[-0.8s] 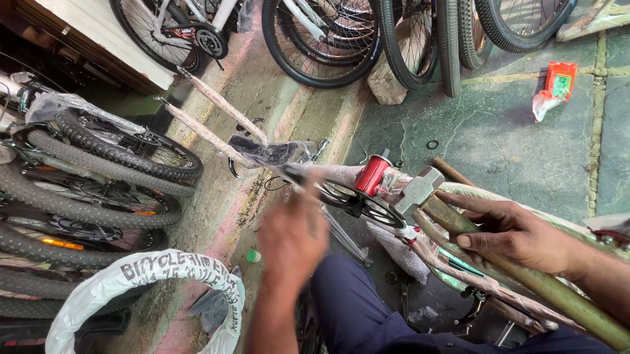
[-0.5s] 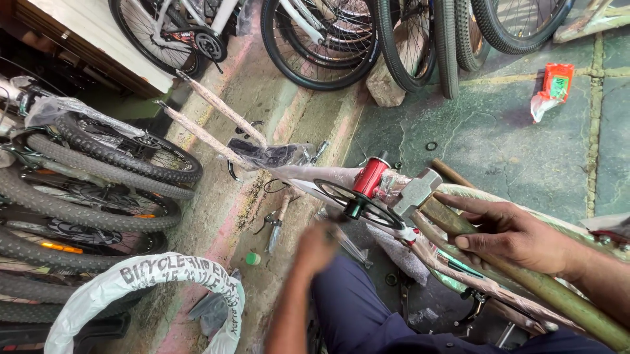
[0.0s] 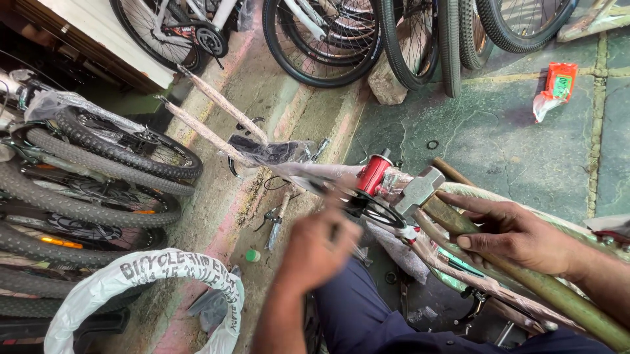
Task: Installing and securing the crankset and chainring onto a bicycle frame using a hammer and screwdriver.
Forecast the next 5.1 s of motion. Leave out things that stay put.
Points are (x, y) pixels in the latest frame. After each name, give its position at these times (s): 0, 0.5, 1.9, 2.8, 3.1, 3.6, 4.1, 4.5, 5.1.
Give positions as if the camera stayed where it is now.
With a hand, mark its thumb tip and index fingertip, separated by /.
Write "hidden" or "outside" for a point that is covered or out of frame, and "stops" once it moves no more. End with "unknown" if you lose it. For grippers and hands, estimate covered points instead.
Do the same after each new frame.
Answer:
left hand: (351, 230)/(339, 201) (415, 309)/(416, 298) (395, 276)/(386, 268) (403, 272)/(389, 204) (343, 240)/(330, 207) (327, 216)/(311, 188) (394, 297)/(394, 278) (330, 217)/(316, 181) (358, 233)/(369, 237)

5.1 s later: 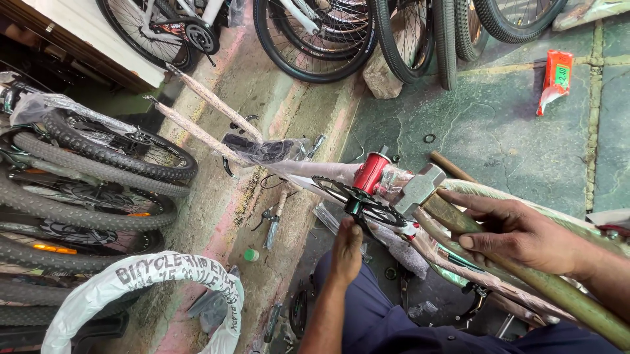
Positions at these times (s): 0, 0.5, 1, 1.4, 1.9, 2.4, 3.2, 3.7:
hammer with steel head and long wooden handle: (498, 250) (500, 254) (526, 224) (525, 228) (507, 251) (503, 253) (500, 252) (505, 251)
left hand: (358, 229)/(369, 232) (358, 236)/(384, 241) (360, 235)/(390, 242) (360, 237)/(388, 243) (358, 235)/(387, 241) (403, 259)/(411, 246) (343, 237)/(332, 228) (331, 220)/(314, 200)
right hand: (459, 240)/(439, 195) (469, 239)/(459, 193) (498, 210)/(500, 166) (503, 204)/(503, 157) (472, 238)/(456, 186) (462, 241)/(440, 194) stops

